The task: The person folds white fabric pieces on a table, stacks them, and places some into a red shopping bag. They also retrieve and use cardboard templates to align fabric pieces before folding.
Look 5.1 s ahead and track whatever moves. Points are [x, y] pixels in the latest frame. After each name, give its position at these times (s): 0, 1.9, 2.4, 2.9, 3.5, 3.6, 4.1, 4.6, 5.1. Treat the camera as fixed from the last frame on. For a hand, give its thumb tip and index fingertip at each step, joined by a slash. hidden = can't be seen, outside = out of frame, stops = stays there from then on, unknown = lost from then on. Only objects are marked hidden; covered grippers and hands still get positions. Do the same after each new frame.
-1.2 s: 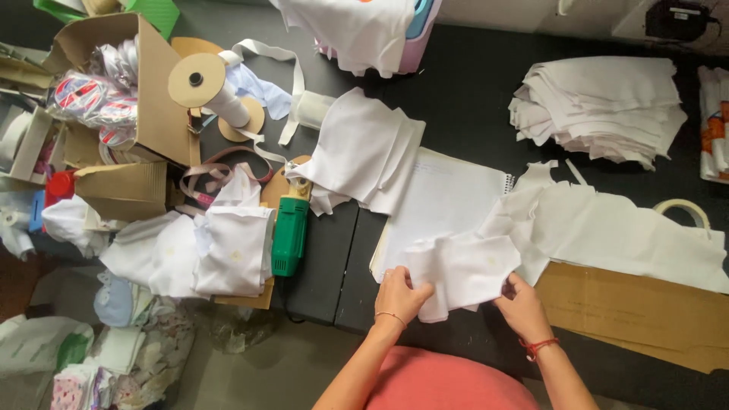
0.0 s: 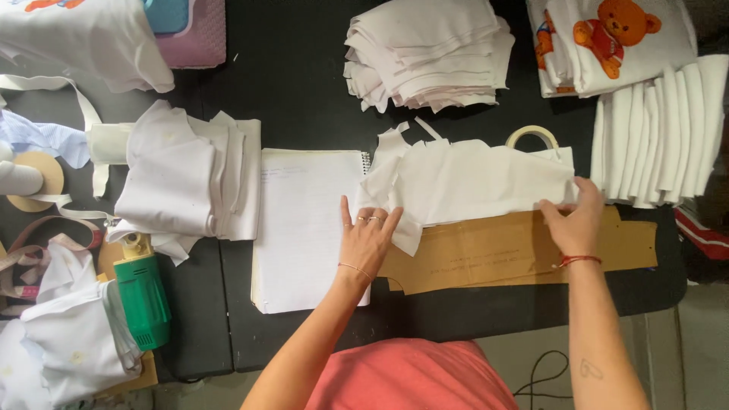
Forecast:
long white fabric strip: [473, 184] [425, 190] [538, 186] [392, 226] [390, 241] [384, 250] [378, 249] [372, 252] [372, 252]
plain brown cardboard template: [513, 251] [513, 251] [513, 251] [513, 251] [513, 251] [513, 251] [511, 269] [505, 270] [524, 289]
left hand: [382, 231]/[398, 211] [488, 256]/[493, 240] [337, 214]/[334, 209] [127, 381]/[111, 400] [178, 368]/[161, 352] [187, 354]/[178, 345] [226, 341]/[223, 340] [254, 355]/[255, 351] [363, 321]/[369, 317]
right hand: [542, 204]/[573, 182] [489, 207]/[488, 195] unknown

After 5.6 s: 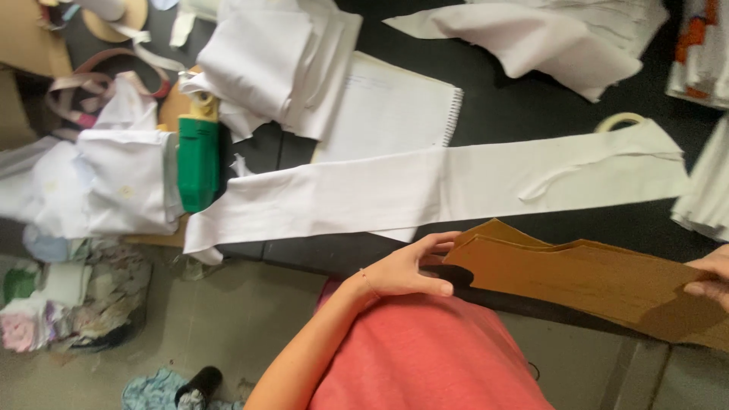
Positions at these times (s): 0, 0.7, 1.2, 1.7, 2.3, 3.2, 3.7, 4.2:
long white fabric strip: [442, 186] [442, 186] [442, 186] [442, 186] [472, 214] [478, 211] [460, 215] [426, 215]
plain brown cardboard template: [592, 282] [382, 187] [496, 95] [496, 108] stops
taped brown cardboard template: [581, 287] [361, 220] [373, 194] [377, 192] [384, 194] [384, 194] [384, 194] [403, 174]
left hand: [450, 291]/[459, 235] [257, 242]/[252, 232] [253, 236]/[244, 233] [250, 236]/[241, 230] [238, 245]/[217, 243] [230, 239]/[225, 237] [219, 238]/[217, 249] [220, 197]/[225, 195]
right hand: [682, 289]/[665, 288] [360, 165]/[357, 162] [531, 81]/[544, 81] [512, 192]/[529, 183] [549, 211]/[567, 210] [506, 214]/[511, 215] [505, 204]/[520, 212] [504, 162]/[512, 176]

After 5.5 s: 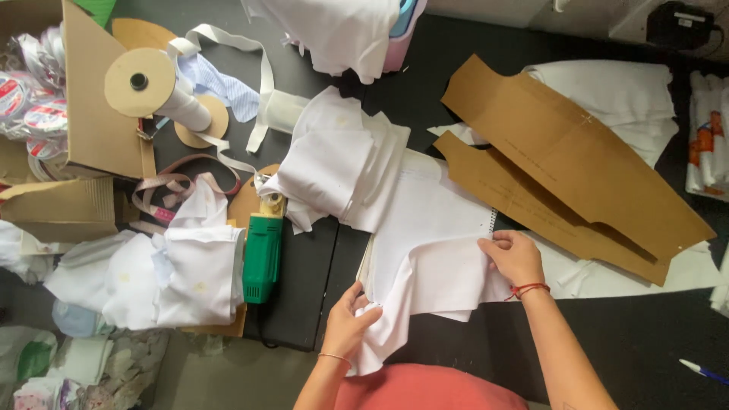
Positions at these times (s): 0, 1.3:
long white fabric strip: [478, 273] [530, 349]
left hand: [379, 311]/[358, 284] [340, 330]/[340, 308]
right hand: [481, 243]/[490, 240] [694, 327]/[709, 328]

